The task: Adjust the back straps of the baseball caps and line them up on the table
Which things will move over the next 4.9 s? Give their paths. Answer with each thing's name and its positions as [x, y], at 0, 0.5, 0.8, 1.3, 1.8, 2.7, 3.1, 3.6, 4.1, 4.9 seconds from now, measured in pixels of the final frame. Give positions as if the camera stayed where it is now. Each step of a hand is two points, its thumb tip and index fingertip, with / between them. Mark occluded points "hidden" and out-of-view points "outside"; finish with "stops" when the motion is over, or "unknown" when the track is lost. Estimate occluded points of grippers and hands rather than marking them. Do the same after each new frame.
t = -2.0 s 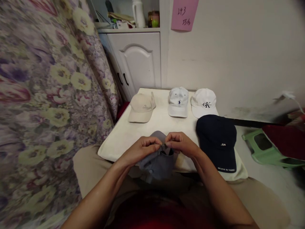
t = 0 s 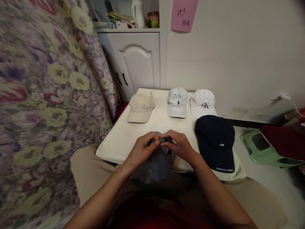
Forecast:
gray baseball cap with Always lettering: [156, 160] [156, 159] [159, 159] [159, 159] [160, 159] [160, 161] [166, 161] [168, 161] [171, 159] [169, 169]
left hand: [160, 141]/[158, 146] [160, 143]/[156, 141] [160, 144]/[160, 140] [162, 140]/[162, 147] [164, 143]/[160, 148] [163, 137]/[159, 145] [161, 139]/[157, 147] [158, 132]/[164, 150] [163, 142]/[162, 151] [154, 135]/[152, 142]
right hand: [161, 145]/[159, 138] [164, 146]/[161, 138] [165, 143]/[164, 137] [165, 145]/[165, 140] [166, 144]/[166, 140] [166, 150]/[167, 145] [182, 152]/[176, 145] [180, 139]/[177, 143] [178, 136]/[177, 141] [196, 154]/[185, 151]

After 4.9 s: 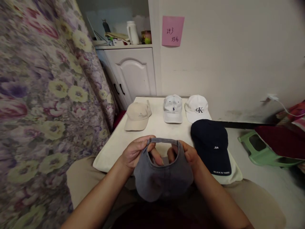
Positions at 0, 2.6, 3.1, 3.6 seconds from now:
gray baseball cap with Always lettering: [163, 174] [154, 158] [153, 165] [157, 169]
left hand: [147, 142]/[147, 149] [134, 141]/[142, 139] [133, 139]/[140, 139] [142, 146]/[142, 143]
right hand: [188, 158]/[179, 156] [177, 141]/[174, 140] [173, 145]/[170, 146] [179, 147]/[172, 148]

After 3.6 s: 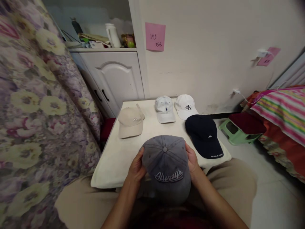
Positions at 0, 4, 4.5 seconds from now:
right hand: [181, 142]/[176, 144] [190, 164]/[184, 162] [191, 173]/[184, 164]

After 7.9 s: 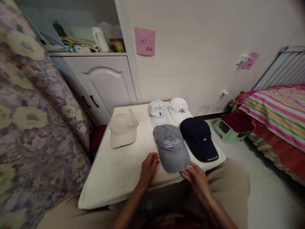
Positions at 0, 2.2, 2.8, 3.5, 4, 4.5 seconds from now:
gray baseball cap with Always lettering: [171, 148] [162, 151] stops
beige baseball cap: [123, 130] [123, 130] [122, 131] [126, 157] [131, 170] [129, 180]
left hand: [158, 159]/[158, 156] [143, 161]/[144, 155] [122, 142]/[123, 138] [127, 186]/[121, 171] [123, 198]/[120, 182] [109, 184]/[107, 175]

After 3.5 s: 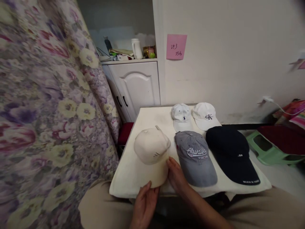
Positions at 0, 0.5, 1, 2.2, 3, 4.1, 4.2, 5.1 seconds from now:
beige baseball cap: [152, 155] [157, 168] [157, 179] [157, 189] [165, 205] [177, 206] [177, 207] [180, 212]
left hand: [151, 182]/[146, 167] [148, 193]/[146, 177] [139, 177]/[137, 168] [131, 172]/[133, 166] [135, 180]/[135, 181] [157, 188]/[156, 192] [159, 191]/[158, 195] [172, 198]/[170, 200]
right hand: [167, 161]/[163, 158] [174, 157]/[169, 155] [180, 160]/[171, 161] [187, 171]/[180, 167] [188, 184]/[186, 178] [201, 217]/[196, 206] [199, 210]/[197, 206] [179, 194]/[177, 193]

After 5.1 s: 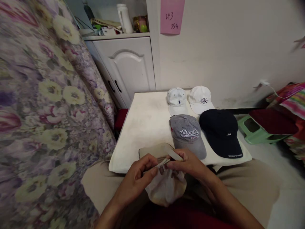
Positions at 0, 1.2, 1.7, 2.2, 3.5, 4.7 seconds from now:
beige baseball cap: [164, 177] [162, 178] [160, 177] [162, 179] [158, 177] [152, 177]
left hand: [161, 170]/[160, 171] [158, 165]/[161, 169] [147, 166]/[153, 167] [153, 163]/[156, 164] [142, 167]/[147, 167] [143, 164]/[145, 167]
right hand: [168, 166]/[166, 166] [168, 165]/[168, 163] [175, 152]/[169, 151] [158, 170]/[159, 161] [178, 145]/[168, 145] [152, 162]/[154, 166]

